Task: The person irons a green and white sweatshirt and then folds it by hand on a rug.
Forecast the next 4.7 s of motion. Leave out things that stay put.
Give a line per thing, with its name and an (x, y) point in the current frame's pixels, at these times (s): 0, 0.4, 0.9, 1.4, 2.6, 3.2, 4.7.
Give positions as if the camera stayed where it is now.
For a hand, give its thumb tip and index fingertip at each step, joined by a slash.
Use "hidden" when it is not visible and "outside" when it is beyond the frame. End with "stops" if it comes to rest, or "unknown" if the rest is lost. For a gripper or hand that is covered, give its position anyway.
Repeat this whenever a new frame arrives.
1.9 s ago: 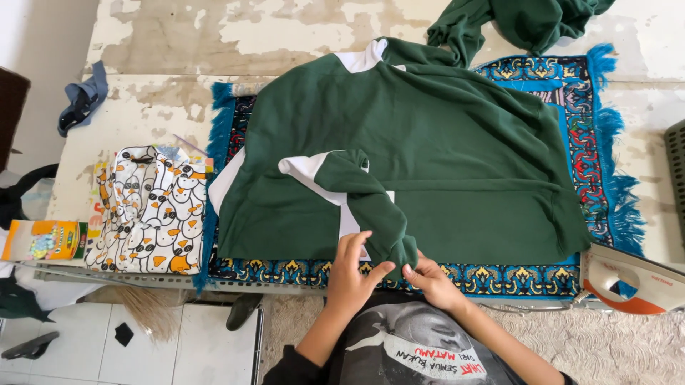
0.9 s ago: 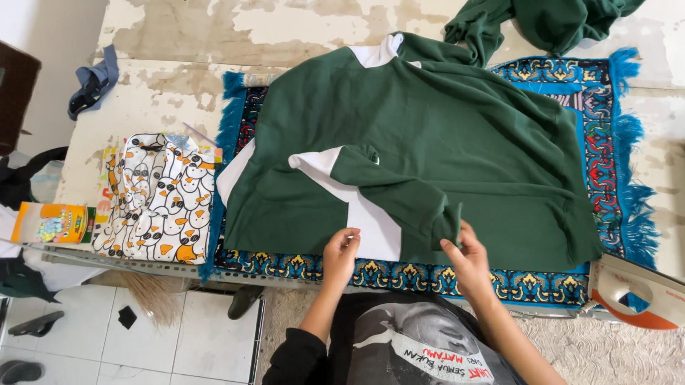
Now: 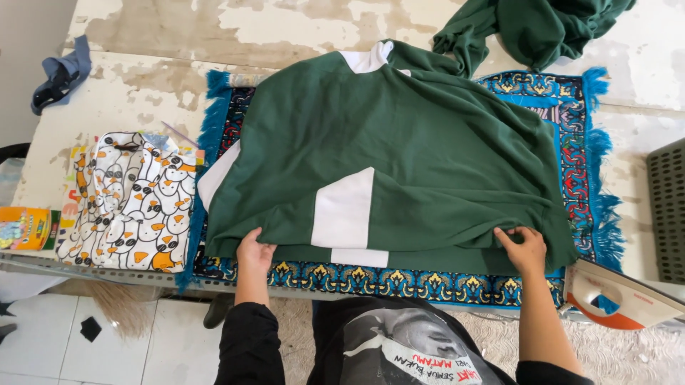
green and white sweatshirt: (385, 163) (386, 164) (381, 164) (380, 158) (383, 166) (384, 166) (373, 187)
left hand: (259, 226)/(260, 225) (242, 228)/(254, 228) (239, 228)/(254, 229) (238, 227)/(254, 227) (231, 237)/(202, 240) (300, 261)/(288, 226) (221, 289)/(237, 251)
right hand: (496, 226)/(511, 231) (580, 208)/(602, 197) (517, 221)/(531, 226) (565, 200)/(570, 200) (474, 234)/(494, 209) (469, 278)/(480, 236) (518, 295)/(499, 263)

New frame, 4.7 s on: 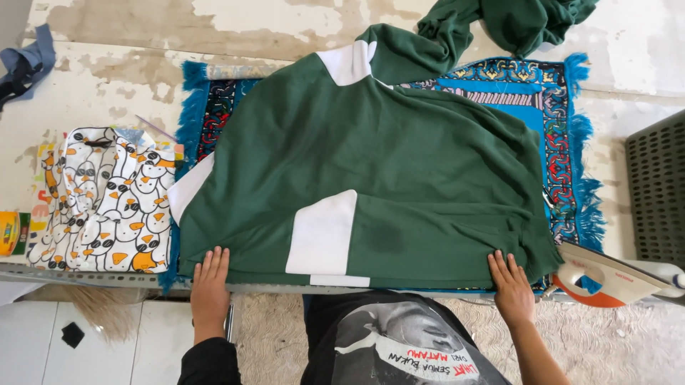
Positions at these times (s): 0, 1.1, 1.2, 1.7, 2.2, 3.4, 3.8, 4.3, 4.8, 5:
green and white sweatshirt: (364, 182) (366, 180) (361, 184) (362, 177) (373, 170) (362, 174) (365, 179) (367, 176) (378, 157) (373, 162)
left hand: (211, 289)/(226, 250) (357, 228)/(355, 201) (369, 209)/(371, 191) (402, 174)/(404, 151) (336, 62)/(298, 41) (408, 139)/(404, 115) (408, 140)/(405, 116) (410, 137)/(408, 114) (562, 139)/(568, 117) (566, 120)/(569, 101)
right hand: (508, 285)/(490, 254) (487, 191)/(496, 179) (514, 162)/(528, 146) (527, 112)/(535, 121) (541, 107)/(541, 110) (493, 161)/(515, 145) (514, 126)/(519, 119) (522, 112)/(537, 111) (630, 112)/(576, 102) (598, 157)/(529, 164)

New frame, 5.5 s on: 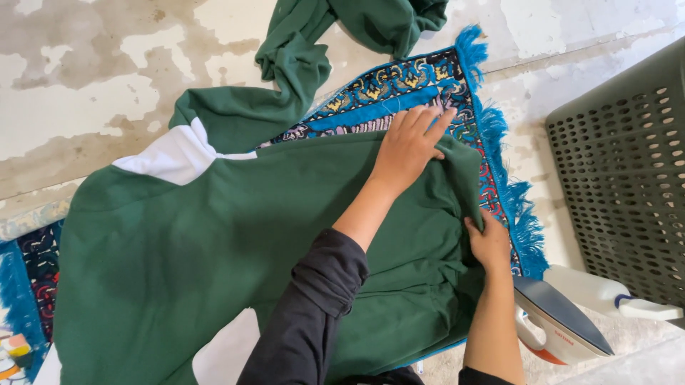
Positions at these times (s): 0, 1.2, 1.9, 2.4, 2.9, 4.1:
green and white sweatshirt: (273, 257) (298, 247) (285, 256) (285, 256) (285, 256) (263, 272)
left hand: (449, 163)/(452, 118) (187, 247)/(157, 228) (151, 266)/(127, 243) (156, 271)/(126, 246) outside (145, 344)/(142, 338)
right hand: (465, 218)/(470, 209) (395, 184)/(419, 147) (344, 217)/(352, 187) (337, 261)/(345, 236) (493, 354)/(507, 356) (149, 269)/(151, 273)

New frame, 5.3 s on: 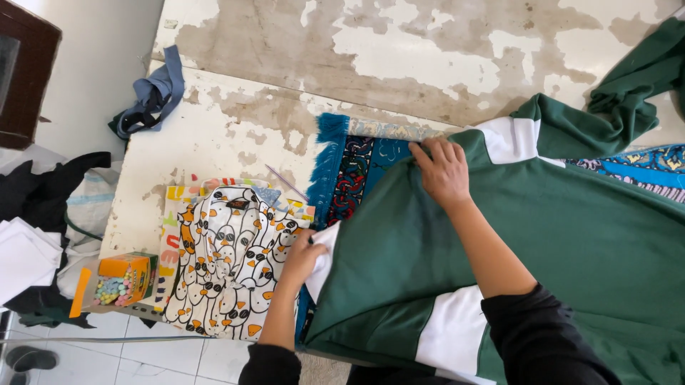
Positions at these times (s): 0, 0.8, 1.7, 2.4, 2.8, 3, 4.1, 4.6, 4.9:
green and white sweatshirt: (508, 262) (520, 263) (508, 261) (509, 258) (499, 252) stops
white and orange iron: outside outside outside outside outside outside outside outside (672, 348)
left hand: (330, 252)/(324, 239) (416, 211)/(403, 176) (447, 153)/(432, 146) (432, 130)/(427, 129) (450, 200)/(456, 180) (422, 190)/(406, 162) (483, 290)/(476, 261) outside/(501, 361) (489, 371)/(478, 339)
right hand: (414, 157)/(411, 144) (493, 186)/(510, 164) (494, 156)/(490, 149) (569, 57)/(589, 28) (498, 195)/(513, 173) (524, 196)/(547, 179) (660, 371)/(684, 373) outside unknown

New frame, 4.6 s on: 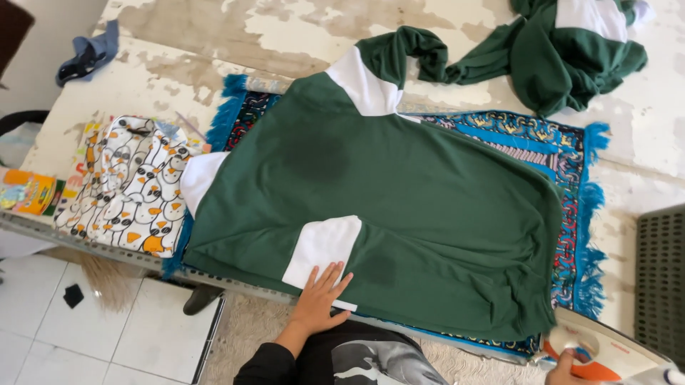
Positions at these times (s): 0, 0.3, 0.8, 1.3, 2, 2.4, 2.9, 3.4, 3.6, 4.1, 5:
white and orange iron: (599, 353) (508, 281) (361, 165) (300, 123) (324, 172) (297, 119) (324, 171) (329, 148) (328, 178) (317, 124) (299, 158)
left hand: (352, 310)/(352, 273) (337, 276)/(330, 250) (303, 211)/(297, 190) (282, 198)/(279, 180) (283, 199)/(278, 181) (283, 200)/(277, 181) (284, 199)/(277, 181) (284, 199)/(276, 180) (283, 199)/(276, 178) stops

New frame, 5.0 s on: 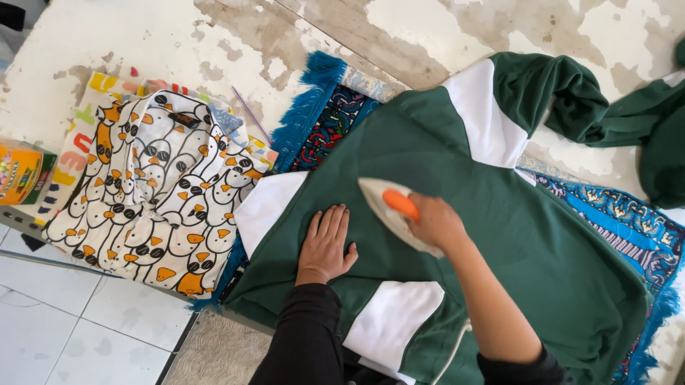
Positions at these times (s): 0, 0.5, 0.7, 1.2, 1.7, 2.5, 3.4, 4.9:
white and orange iron: (398, 212) (442, 186) (444, 185) (435, 220) (430, 242) (420, 240) (403, 225) (466, 219)
right hand: (407, 219)/(409, 204) (434, 179)/(454, 183) (436, 177)/(452, 185) (425, 220)/(447, 217) (431, 253)/(447, 237) (421, 255)/(436, 243) (413, 247)/(416, 224) (468, 225)/(472, 207)

